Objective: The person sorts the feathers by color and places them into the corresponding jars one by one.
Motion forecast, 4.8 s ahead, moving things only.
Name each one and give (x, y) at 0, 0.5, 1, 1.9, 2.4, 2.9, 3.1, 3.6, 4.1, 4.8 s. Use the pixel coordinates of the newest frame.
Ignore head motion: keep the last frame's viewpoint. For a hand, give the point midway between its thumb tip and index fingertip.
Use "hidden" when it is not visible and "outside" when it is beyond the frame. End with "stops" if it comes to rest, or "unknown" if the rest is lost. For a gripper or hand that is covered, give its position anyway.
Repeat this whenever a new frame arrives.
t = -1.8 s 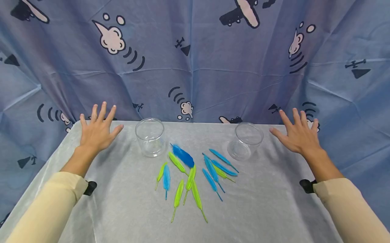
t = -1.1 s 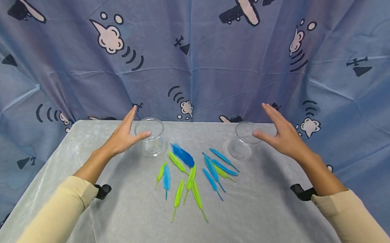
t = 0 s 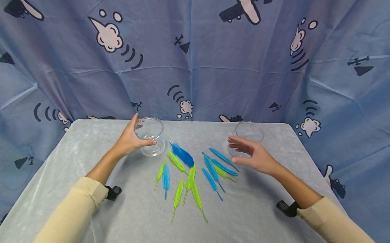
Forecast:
light blue feather: (222, 158) (222, 158) (222, 158) (222, 158) (222, 156) (221, 156) (220, 153) (216, 144) (209, 133) (182, 118)
right hand: (237, 148) (231, 154) (229, 160) (231, 159) (231, 159) (231, 159) (231, 158) (225, 150) (216, 137) (191, 124)

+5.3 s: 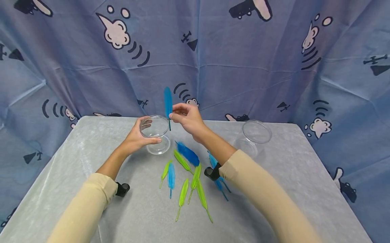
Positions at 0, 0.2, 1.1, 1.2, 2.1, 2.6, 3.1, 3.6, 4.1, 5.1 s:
light blue feather: (169, 107) (164, 105) (158, 124) (150, 137) stops
right hand: (177, 113) (173, 112) (166, 123) (166, 123) (215, 135) (229, 152) (233, 161) (233, 164) (233, 165) (236, 162)

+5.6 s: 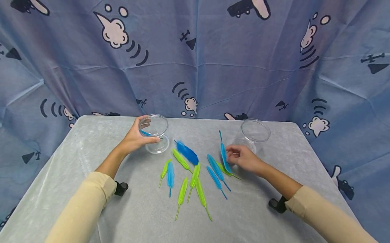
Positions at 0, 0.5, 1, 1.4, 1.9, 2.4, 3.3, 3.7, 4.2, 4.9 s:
light blue feather: (224, 154) (217, 147) (209, 131) (197, 118) (182, 108) (169, 105) (161, 123) (155, 133) stops
right hand: (232, 155) (225, 149) (215, 135) (202, 124) (186, 114) (172, 112) (167, 121) (173, 119) (203, 133) (213, 148)

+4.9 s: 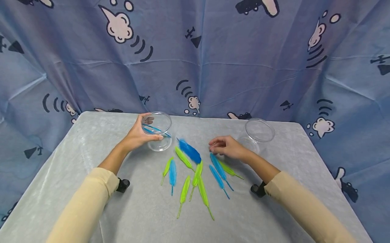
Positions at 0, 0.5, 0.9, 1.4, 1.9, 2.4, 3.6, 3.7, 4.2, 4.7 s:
light blue feather: (219, 169) (219, 169) (221, 168) (222, 164) (222, 157) (212, 148) (185, 116) (182, 113) (172, 112) (165, 126)
right hand: (216, 147) (217, 151) (219, 150) (224, 144) (225, 136) (221, 127) (204, 100) (202, 97) (188, 97) (173, 114)

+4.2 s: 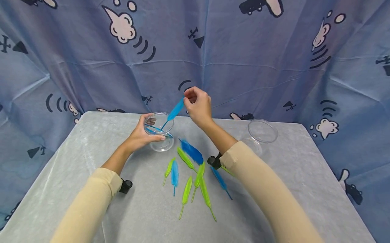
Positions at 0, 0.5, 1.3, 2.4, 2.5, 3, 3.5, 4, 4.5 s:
light blue feather: (174, 113) (167, 127) stops
right hand: (191, 97) (176, 114) (194, 128) (220, 162) (220, 163) (219, 165) (217, 167) (218, 167) (222, 157)

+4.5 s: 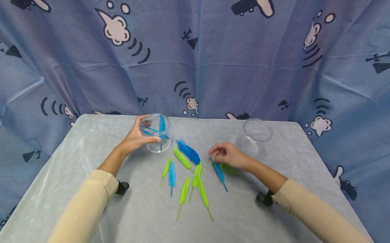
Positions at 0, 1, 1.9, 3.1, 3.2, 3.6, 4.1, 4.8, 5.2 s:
light blue feather: (219, 173) (204, 141) (186, 117) (162, 127) (162, 128) (165, 134) stops
right hand: (218, 157) (215, 129) (201, 107) (171, 118) (170, 120) (169, 123) (185, 127) (200, 144) (201, 149)

